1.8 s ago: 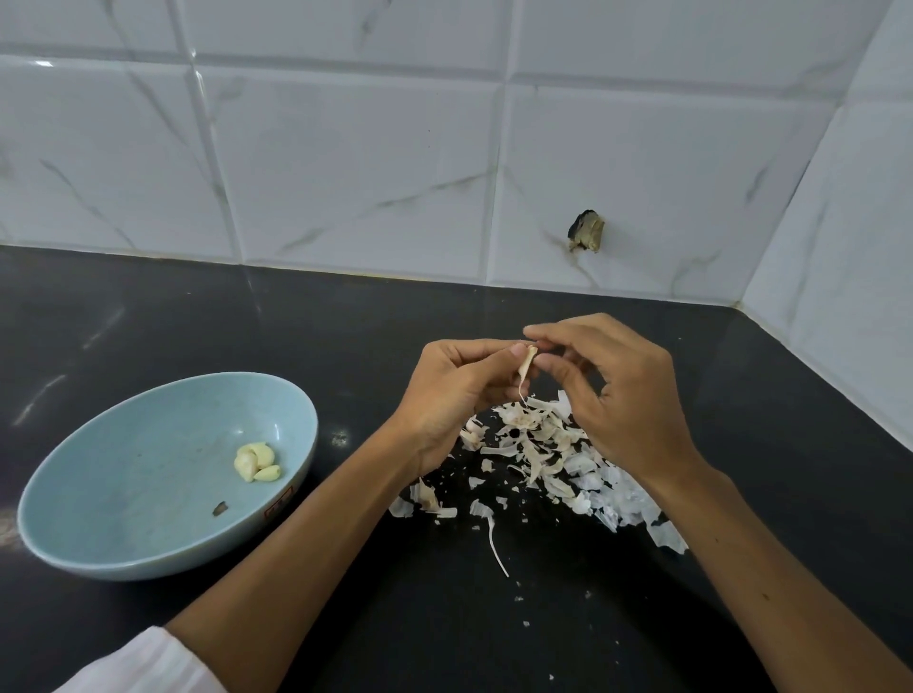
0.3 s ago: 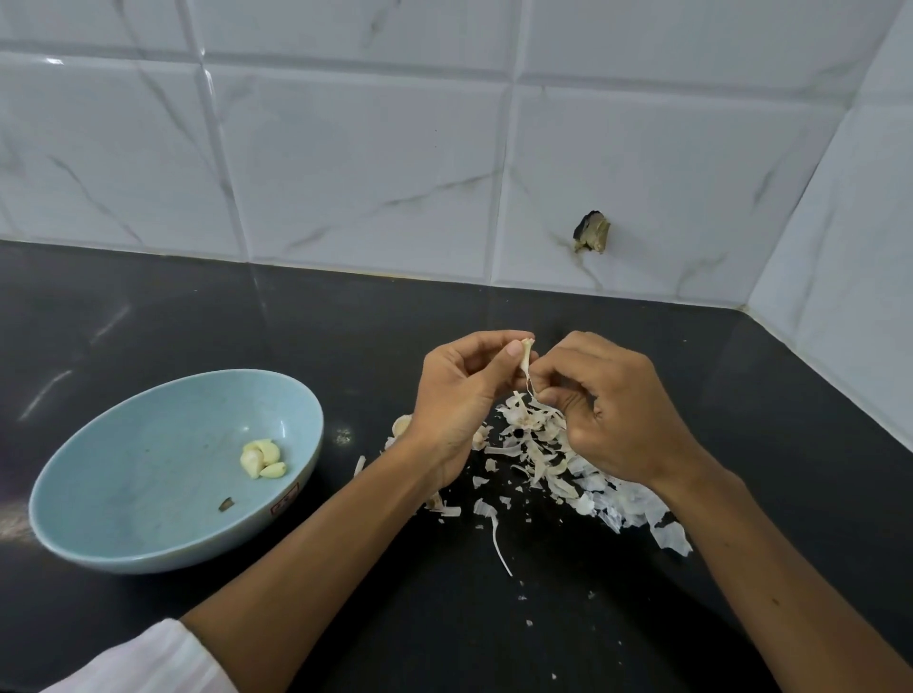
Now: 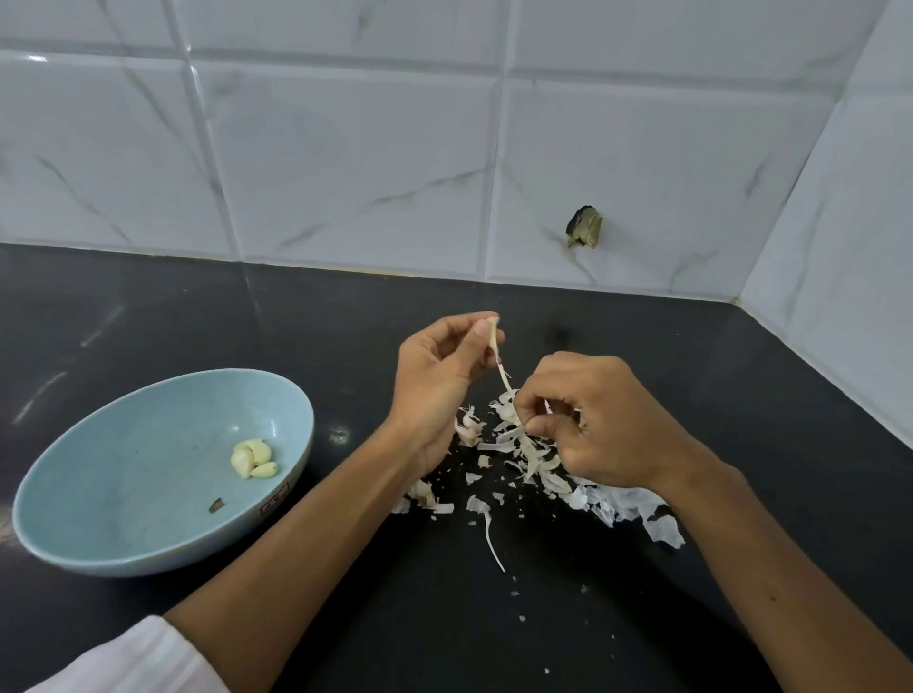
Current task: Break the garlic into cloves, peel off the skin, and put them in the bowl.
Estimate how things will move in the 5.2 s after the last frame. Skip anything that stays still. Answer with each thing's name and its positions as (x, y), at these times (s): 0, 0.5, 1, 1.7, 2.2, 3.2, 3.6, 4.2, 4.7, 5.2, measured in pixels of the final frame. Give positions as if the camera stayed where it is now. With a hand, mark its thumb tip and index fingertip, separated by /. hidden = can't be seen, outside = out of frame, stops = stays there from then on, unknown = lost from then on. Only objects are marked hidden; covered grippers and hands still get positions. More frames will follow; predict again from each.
small garlic clove: (494, 337) (514, 332) (525, 339) (535, 349) (538, 354) (490, 313) (530, 337) (534, 351) (533, 350) (533, 343)
left hand: (489, 333)/(498, 324) (519, 341)/(515, 332) (529, 357)/(521, 343) (537, 371)/(528, 357) (540, 373)/(526, 365) (485, 314)/(492, 306) (524, 349)/(527, 334) (536, 363)/(523, 335) (538, 360)/(525, 336) (535, 356)/(522, 354)
right hand: (536, 421)/(531, 428) (527, 416)/(543, 407) (555, 347)/(549, 346) (542, 339)/(546, 343) (546, 344)/(547, 350) (531, 370)/(533, 366) (563, 321)/(551, 314) (542, 347)/(545, 350) (550, 347)/(543, 359) (551, 347)/(542, 350)

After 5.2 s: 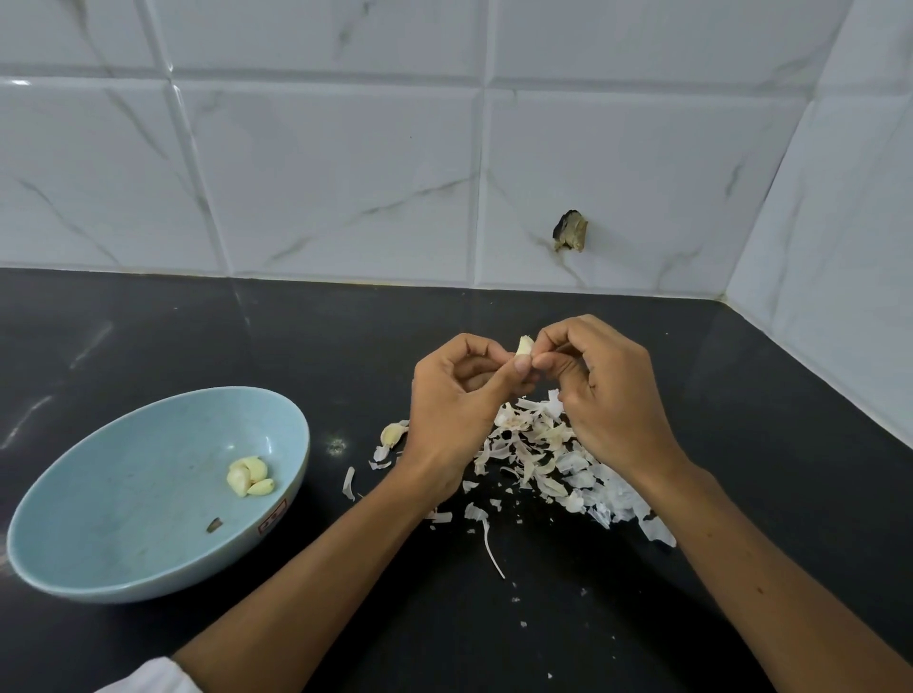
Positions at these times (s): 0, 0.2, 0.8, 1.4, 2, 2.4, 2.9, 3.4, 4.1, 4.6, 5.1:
small garlic clove: (524, 349) (521, 348) (483, 342) (506, 341) (525, 347) (526, 348) (531, 361) (534, 359) (519, 342) (509, 338) (498, 340)
left hand: (525, 362)/(513, 361) (522, 355)/(509, 344) (483, 342)/(483, 330) (509, 350)/(512, 330) (514, 353)/(524, 344) (516, 351)/(528, 344) (518, 361)/(531, 351) (520, 364)/(529, 345) (508, 350)/(511, 334) (502, 346)/(504, 338) (496, 347)/(496, 332)
right hand: (541, 352)/(532, 356) (541, 355)/(530, 362) (524, 386)/(523, 387) (551, 343)/(542, 334) (533, 348)/(531, 329) (530, 346)/(537, 337) (531, 356)/(541, 357) (547, 349)/(543, 359) (539, 374)/(524, 365) (528, 371)/(512, 369) (521, 381)/(508, 377)

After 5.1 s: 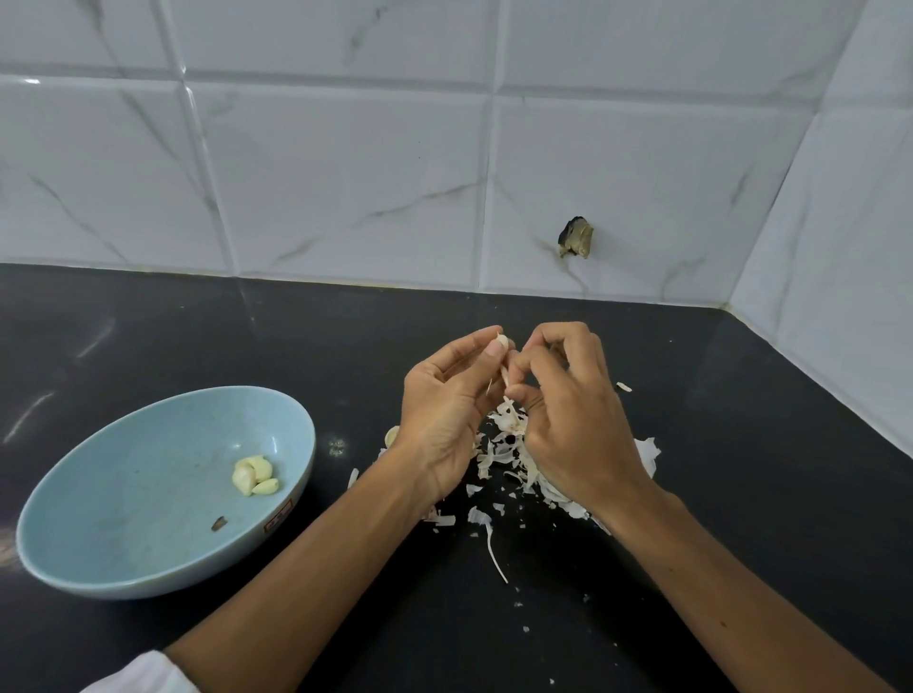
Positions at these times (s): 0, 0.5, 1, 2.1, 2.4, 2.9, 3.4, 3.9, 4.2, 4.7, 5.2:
small garlic clove: (504, 344) (505, 336) (517, 347) (542, 364) (543, 363) (529, 345) (532, 351) (506, 344) (512, 348) (508, 343) (524, 350)
left hand: (502, 351)/(502, 337) (497, 342)/(509, 323) (506, 346)/(521, 331) (536, 368)/(544, 353) (536, 368)/(544, 351) (529, 355)/(515, 326) (530, 356)/(522, 334) (500, 337)/(496, 325) (501, 341)/(500, 332) (519, 355)/(501, 334) (529, 366)/(523, 340)
right hand: (526, 386)/(514, 381) (523, 420)/(519, 416) (543, 367)/(541, 369) (551, 355)/(553, 357) (558, 355)/(552, 366) (568, 357)/(557, 363) (543, 354)/(548, 355) (522, 390)/(521, 384) (523, 397)/(521, 396) (528, 409)/(532, 403) (560, 380)/(535, 376)

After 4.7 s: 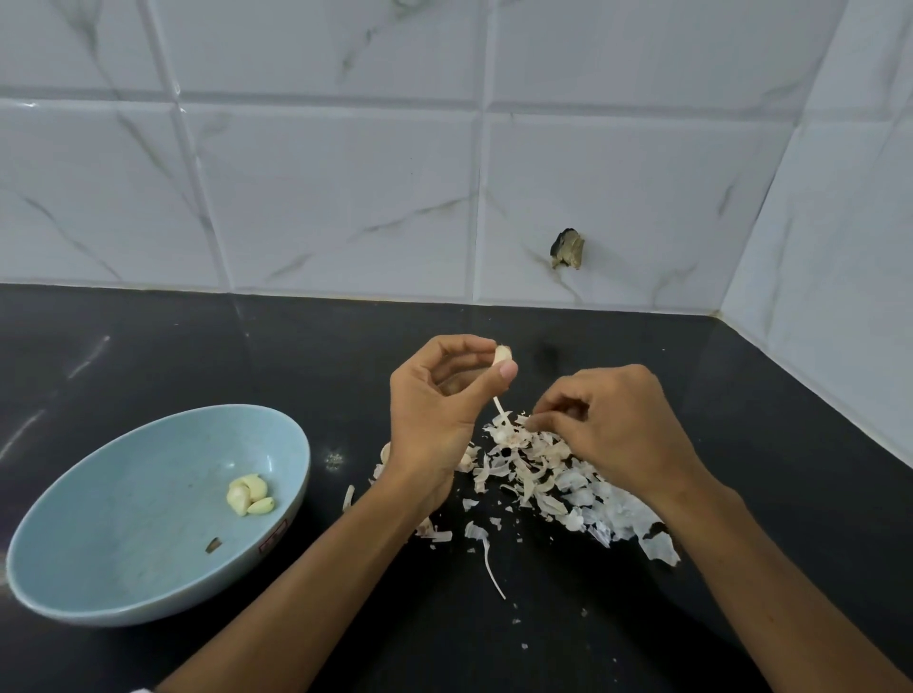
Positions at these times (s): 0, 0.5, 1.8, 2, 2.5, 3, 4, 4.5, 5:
small garlic clove: (501, 357) (517, 364) (523, 369) (524, 368) (535, 380) (540, 382) (492, 369) (473, 358) (493, 367)
left hand: (512, 369)/(493, 348) (522, 379)/(516, 353) (521, 380)/(523, 355) (525, 380)/(524, 354) (533, 390)/(533, 364) (534, 381)/(535, 373) (488, 365)/(491, 351) (466, 356)/(463, 346) (481, 363)/(477, 361)
right hand: (522, 422)/(526, 416) (554, 392)/(529, 389) (533, 376)/(532, 354) (538, 372)/(540, 363) (548, 380)/(549, 382) (555, 378)/(547, 384) (539, 395)/(533, 406) (545, 404)/(539, 413) (531, 421)/(521, 406)

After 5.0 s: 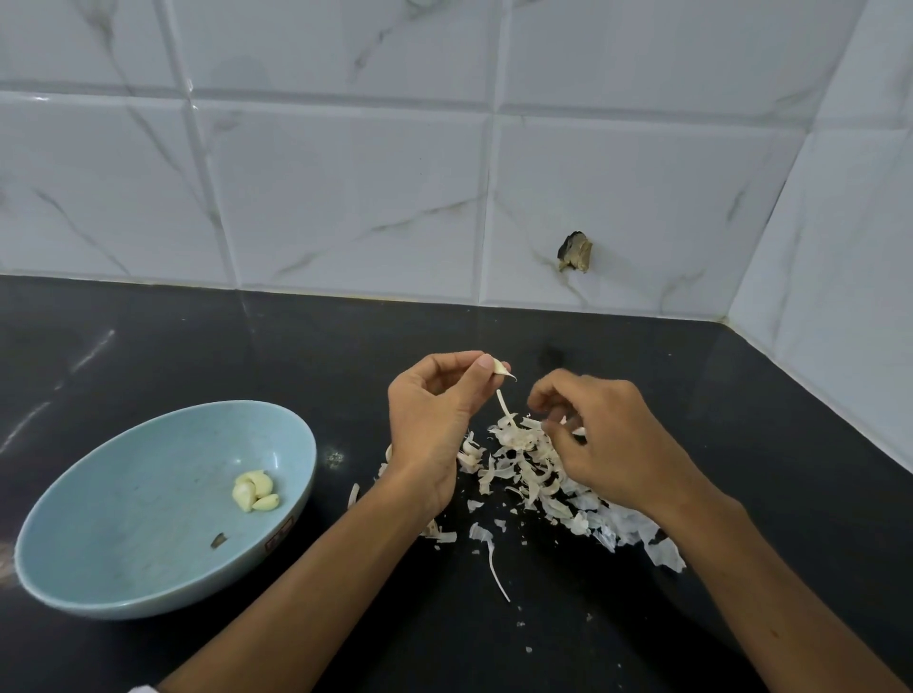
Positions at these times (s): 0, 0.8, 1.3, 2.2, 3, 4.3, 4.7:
small garlic clove: (501, 369) (546, 381) (540, 372) (512, 371) (498, 365) (513, 374) (511, 377)
left hand: (489, 365)/(485, 363) (534, 383)/(539, 377) (528, 376)/(537, 383) (511, 367)/(510, 382) (494, 376)/(499, 353) (515, 379)/(514, 365) (514, 383)/(513, 370)
right hand: (538, 424)/(528, 409) (546, 378)/(555, 380) (545, 373)/(547, 372) (515, 409)/(521, 398) (533, 407)/(537, 413) (523, 391)/(528, 372) (523, 392)/(524, 375)

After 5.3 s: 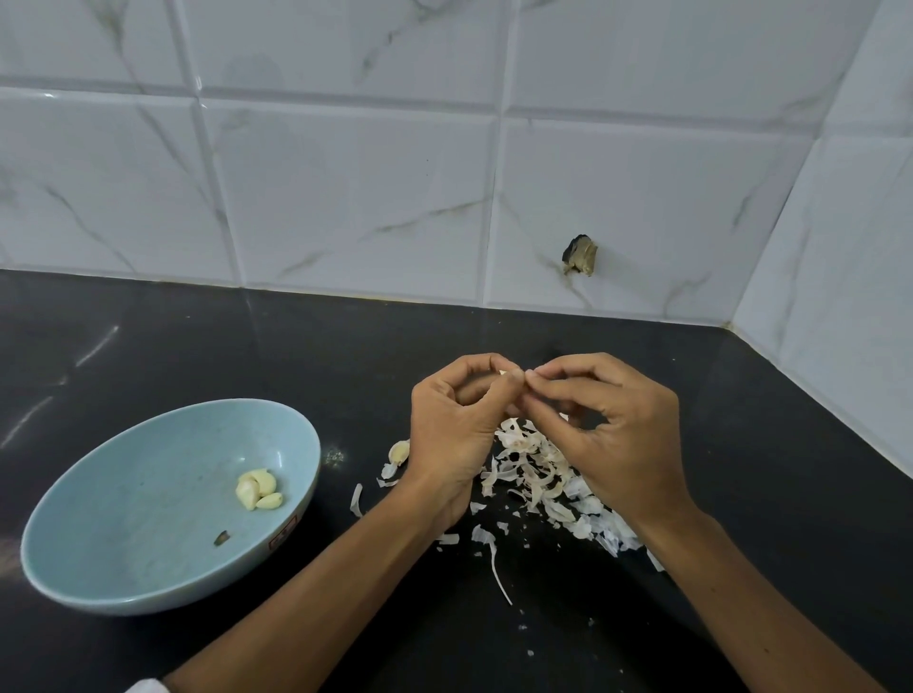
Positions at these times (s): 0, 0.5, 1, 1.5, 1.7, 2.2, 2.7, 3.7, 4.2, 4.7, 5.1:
small garlic clove: (514, 377) (529, 370) (538, 381) (536, 382) (528, 374) (505, 358) (508, 363) (511, 363) (525, 384) (532, 397) (452, 411)
left hand: (522, 375)/(521, 374) (526, 382)/(535, 363) (533, 388)/(539, 365) (535, 386)/(539, 366) (525, 376)/(528, 358) (507, 364)/(502, 346) (507, 369)/(501, 355) (500, 363)/(505, 363) (518, 385)/(519, 380) (488, 379)/(505, 375) (377, 348)/(389, 351)
right hand: (527, 394)/(530, 372) (544, 378)/(541, 364) (551, 380)/(549, 380) (555, 383)/(555, 390) (552, 388)/(552, 397) (534, 400)/(528, 408) (562, 409)/(548, 413) (603, 422)/(544, 408) (544, 403)/(536, 383) (545, 393)/(539, 384) (466, 406)/(463, 398)

